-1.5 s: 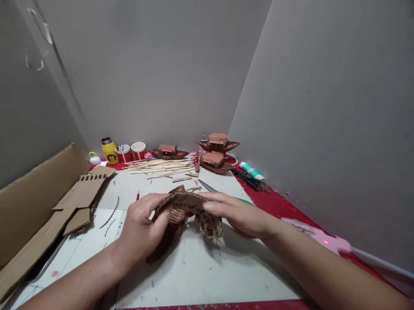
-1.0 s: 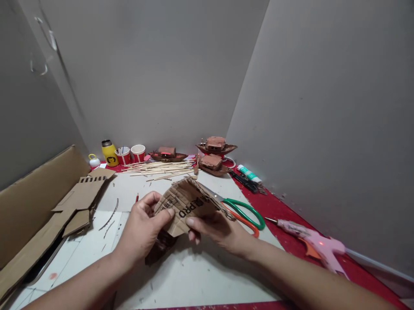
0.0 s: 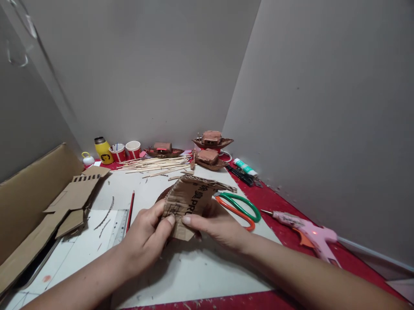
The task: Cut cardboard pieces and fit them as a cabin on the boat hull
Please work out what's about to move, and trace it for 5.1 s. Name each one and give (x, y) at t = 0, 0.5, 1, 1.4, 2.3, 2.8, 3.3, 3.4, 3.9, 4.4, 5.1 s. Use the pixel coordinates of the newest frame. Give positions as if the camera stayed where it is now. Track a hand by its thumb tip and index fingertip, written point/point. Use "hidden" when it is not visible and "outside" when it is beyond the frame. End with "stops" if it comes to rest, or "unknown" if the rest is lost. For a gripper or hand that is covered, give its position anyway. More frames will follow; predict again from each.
printed cardboard piece: (191, 198) (195, 205) (180, 191) (178, 196) (181, 244) (181, 247) (183, 254) (182, 252) (181, 256) (177, 241) outside
left hand: (174, 215)/(185, 223) (172, 220)/(176, 230) (177, 210)/(175, 220) (177, 210)/(175, 217) (178, 209)/(184, 216) (175, 215)/(175, 232) (179, 214)/(177, 229) (177, 213)/(174, 229) (176, 213)/(180, 225) (177, 208)/(183, 203) (178, 297)/(187, 255)
right hand: (181, 218)/(183, 221) (182, 219)/(177, 210) (185, 221)/(185, 224) (184, 220)/(182, 221) (189, 207)/(190, 217) (190, 210)/(190, 221) (187, 218)/(199, 232) (189, 214)/(195, 228) (190, 215)/(192, 226) (199, 205)/(186, 198) (217, 295)/(184, 262)

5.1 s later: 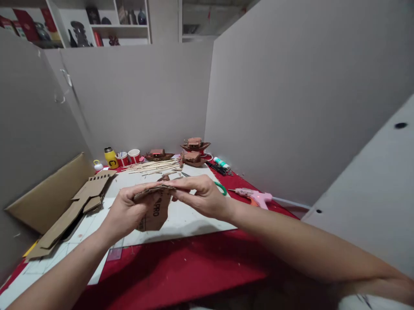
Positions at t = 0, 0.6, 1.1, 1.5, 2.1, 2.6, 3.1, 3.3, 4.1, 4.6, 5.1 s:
printed cardboard piece: (156, 205) (142, 235) (139, 236) (145, 240) (148, 244) (148, 247) (154, 255) (156, 263) (157, 274) (154, 282) (117, 299)
green and orange scissors: (217, 187) (200, 184) (210, 178) (203, 213) (196, 219) (199, 228) (204, 234) (209, 239) (217, 245) (221, 248) (171, 217)
left hand: (159, 197)/(164, 185) (145, 211)/(144, 204) (139, 210)/(143, 206) (143, 212)/(146, 208) (145, 214)/(148, 208) (147, 213)/(149, 214) (155, 217)/(154, 223) (158, 224)/(157, 230) (165, 236)/(164, 244) (165, 239)/(162, 245) (150, 253)/(145, 263)
right hand: (174, 192)/(162, 184) (203, 193)/(205, 188) (208, 188)/(213, 188) (194, 232)/(198, 224) (185, 243)/(193, 232) (188, 244)/(197, 238) (195, 248)/(209, 243) (201, 254)/(217, 251) (210, 272)/(222, 254) (212, 267)/(231, 257) (146, 249)/(155, 232)

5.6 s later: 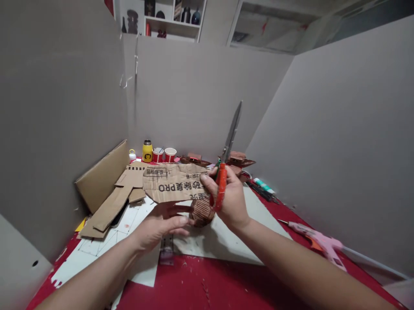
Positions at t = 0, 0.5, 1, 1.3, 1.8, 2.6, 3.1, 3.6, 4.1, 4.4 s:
printed cardboard piece: (176, 184) (168, 195) (204, 194) (204, 195) (202, 198) (213, 210) (214, 211) (209, 205) (213, 213) (213, 214)
green and orange scissors: (224, 165) (234, 200) (275, 231) (271, 233) (267, 237) (261, 238) (266, 241) (265, 237) (263, 241) (264, 240)
left hand: (187, 216)/(190, 204) (187, 198)/(185, 195) (225, 201)/(214, 189) (225, 202)/(214, 192) (221, 206)/(212, 200) (230, 213)/(227, 215) (232, 218)/(226, 213) (222, 202)/(204, 188) (222, 211)/(215, 204) (223, 210)/(208, 198)
right hand: (200, 176)/(210, 176) (224, 212)/(226, 212) (281, 248)/(279, 249) (274, 247)/(279, 252) (265, 251)/(279, 255) (259, 254)/(273, 253) (263, 257)/(280, 258) (263, 252)/(272, 250) (262, 258)/(269, 255) (264, 257)/(272, 259)

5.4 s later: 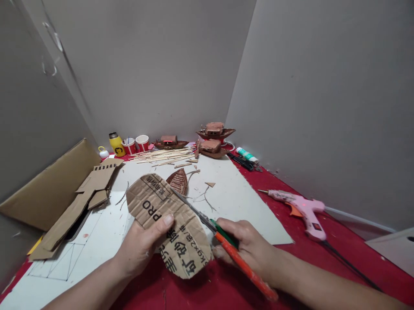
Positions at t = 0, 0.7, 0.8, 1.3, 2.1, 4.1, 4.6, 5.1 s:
printed cardboard piece: (168, 224) (175, 236) (175, 236) (182, 245) (186, 255) (112, 201) stops
brown boat hull: (178, 183) (178, 183) (178, 183) (178, 183) (178, 183) hidden (168, 185) (163, 182)
green and orange scissors: (217, 232) (215, 233) (216, 233) (215, 232) (215, 233) (209, 274) stops
left hand: (169, 211)/(170, 196) (163, 206)/(164, 204) (162, 206)/(164, 204) (170, 213)/(172, 211) (175, 219)/(178, 216) (105, 189)/(105, 184) (107, 189)/(106, 184) (112, 189)/(110, 185)

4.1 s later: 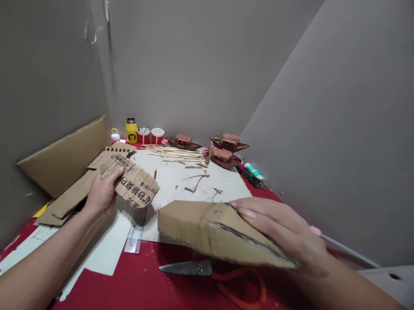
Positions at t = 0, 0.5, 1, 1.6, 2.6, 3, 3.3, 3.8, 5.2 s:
printed cardboard piece: (131, 182) (132, 183) (134, 184) (137, 187) (136, 186) (137, 187) (138, 189) (137, 192) (118, 169)
green and orange scissors: (213, 271) (213, 271) (213, 271) (213, 271) (238, 235) (234, 192) (239, 202) stops
thin cardboard scraps: (197, 183) (197, 183) (197, 183) (184, 218) (186, 217) (186, 217) (186, 217) (186, 217) (191, 215)
left hand: (128, 168)/(126, 164) (130, 169)/(127, 164) (135, 170)/(131, 165) (136, 171)/(132, 166) (136, 173)/(132, 167) (137, 174)/(133, 167) (137, 174)/(134, 167) (136, 174)/(135, 169) (111, 160)/(107, 157)

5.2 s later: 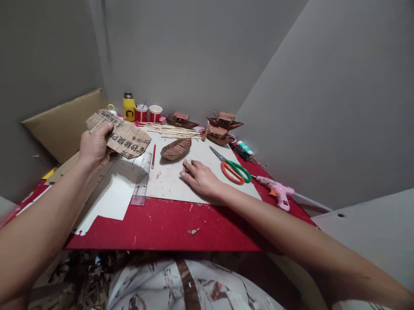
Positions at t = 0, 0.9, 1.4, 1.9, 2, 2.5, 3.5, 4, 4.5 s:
printed cardboard piece: (121, 134) (128, 139) (173, 160) (230, 111) (227, 115) (215, 140) (181, 147) (181, 153) (183, 159)
brown boat hull: (176, 150) (176, 150) (176, 150) (178, 146) (178, 146) (180, 163) (190, 160) stops
left hand: (114, 125)/(110, 122) (120, 127)/(119, 126) (169, 146)/(171, 148) (181, 155)/(184, 146) (181, 155)/(185, 150) (169, 167)/(180, 166) (176, 145)/(170, 145) (173, 157)/(171, 158) (173, 162)/(173, 163)
right hand: (180, 176)/(180, 166) outside/(154, 275) (189, 165)/(185, 169) (227, 123)/(225, 124) (225, 125)/(224, 124) (217, 141)/(215, 140) (192, 143)/(186, 143) (192, 148)/(184, 149) (189, 152)/(184, 154)

